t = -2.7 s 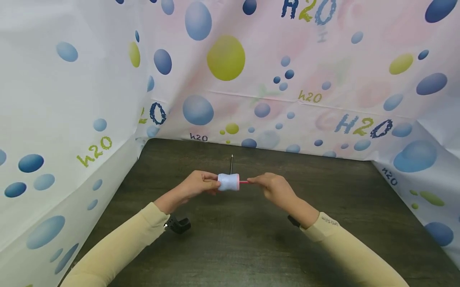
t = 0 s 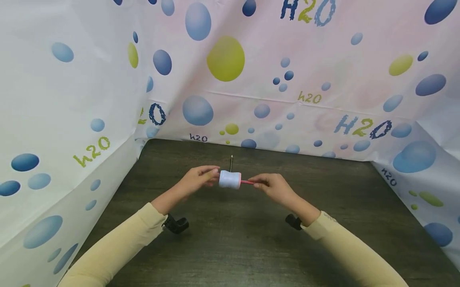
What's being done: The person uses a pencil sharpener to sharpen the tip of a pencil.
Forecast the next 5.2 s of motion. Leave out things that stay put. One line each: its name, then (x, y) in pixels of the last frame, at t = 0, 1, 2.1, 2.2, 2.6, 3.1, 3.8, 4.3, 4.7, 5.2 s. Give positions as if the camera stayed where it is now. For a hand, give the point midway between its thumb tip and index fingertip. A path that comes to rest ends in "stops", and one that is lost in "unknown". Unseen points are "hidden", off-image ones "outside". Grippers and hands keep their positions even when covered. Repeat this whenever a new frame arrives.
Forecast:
left hand: (219, 172) (225, 182) (222, 182) (223, 182) (227, 182) (218, 173) (225, 182) (226, 176) (223, 176) (225, 183)

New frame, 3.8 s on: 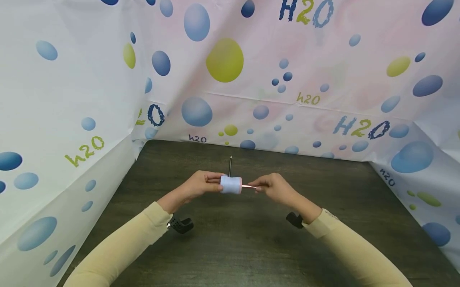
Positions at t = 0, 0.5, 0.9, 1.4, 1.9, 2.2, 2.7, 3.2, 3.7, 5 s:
left hand: (224, 183) (225, 177) (222, 177) (224, 184) (224, 173) (221, 177) (223, 183) (226, 182) (222, 182) (220, 182)

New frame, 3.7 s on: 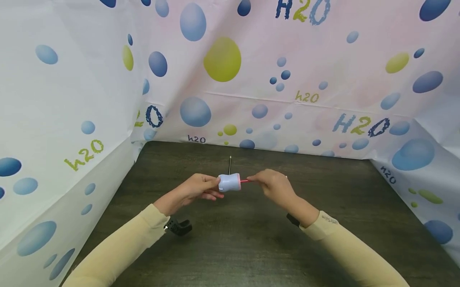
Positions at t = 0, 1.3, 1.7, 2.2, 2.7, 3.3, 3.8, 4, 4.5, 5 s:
left hand: (221, 182) (219, 182) (223, 182) (216, 175) (220, 183) (220, 173) (221, 183) (222, 184) (219, 176) (221, 183)

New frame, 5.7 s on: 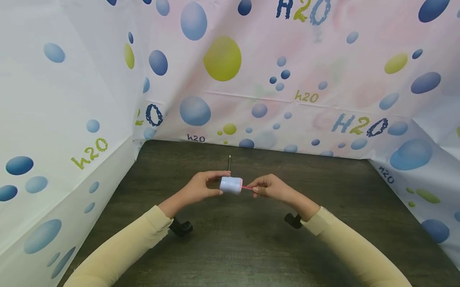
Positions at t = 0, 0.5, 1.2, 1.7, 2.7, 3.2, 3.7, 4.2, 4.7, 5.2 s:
light blue pencil sharpener: (231, 185) (231, 181) (230, 183) (230, 183) (231, 182) (228, 182) (210, 171) (208, 169) stops
red pencil: (259, 190) (260, 179) (258, 187) (259, 180) (260, 185) (257, 186) (268, 183) (271, 182) (273, 181) (272, 176)
left hand: (227, 183) (222, 181) (225, 181) (223, 185) (223, 182) (221, 182) (204, 172) (199, 170) stops
right hand: (250, 189) (252, 181) (250, 187) (251, 182) (252, 186) (250, 186) (264, 183) (267, 183) (269, 178) (268, 171)

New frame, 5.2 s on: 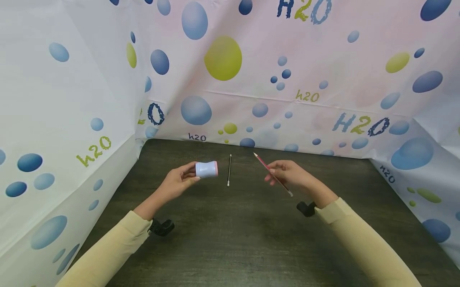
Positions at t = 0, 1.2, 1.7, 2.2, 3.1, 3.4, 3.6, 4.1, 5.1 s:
red pencil: (272, 175) (259, 158) (255, 160) (253, 165) (252, 171) stops
right hand: (268, 170) (257, 153) (255, 156) (252, 159) (252, 166) (252, 166) (253, 166) (252, 166) (258, 164)

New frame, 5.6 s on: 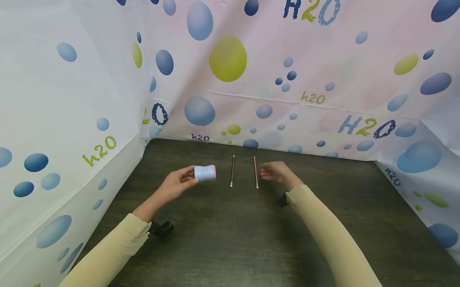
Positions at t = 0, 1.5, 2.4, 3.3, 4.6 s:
right hand: (262, 166) (236, 167) stops

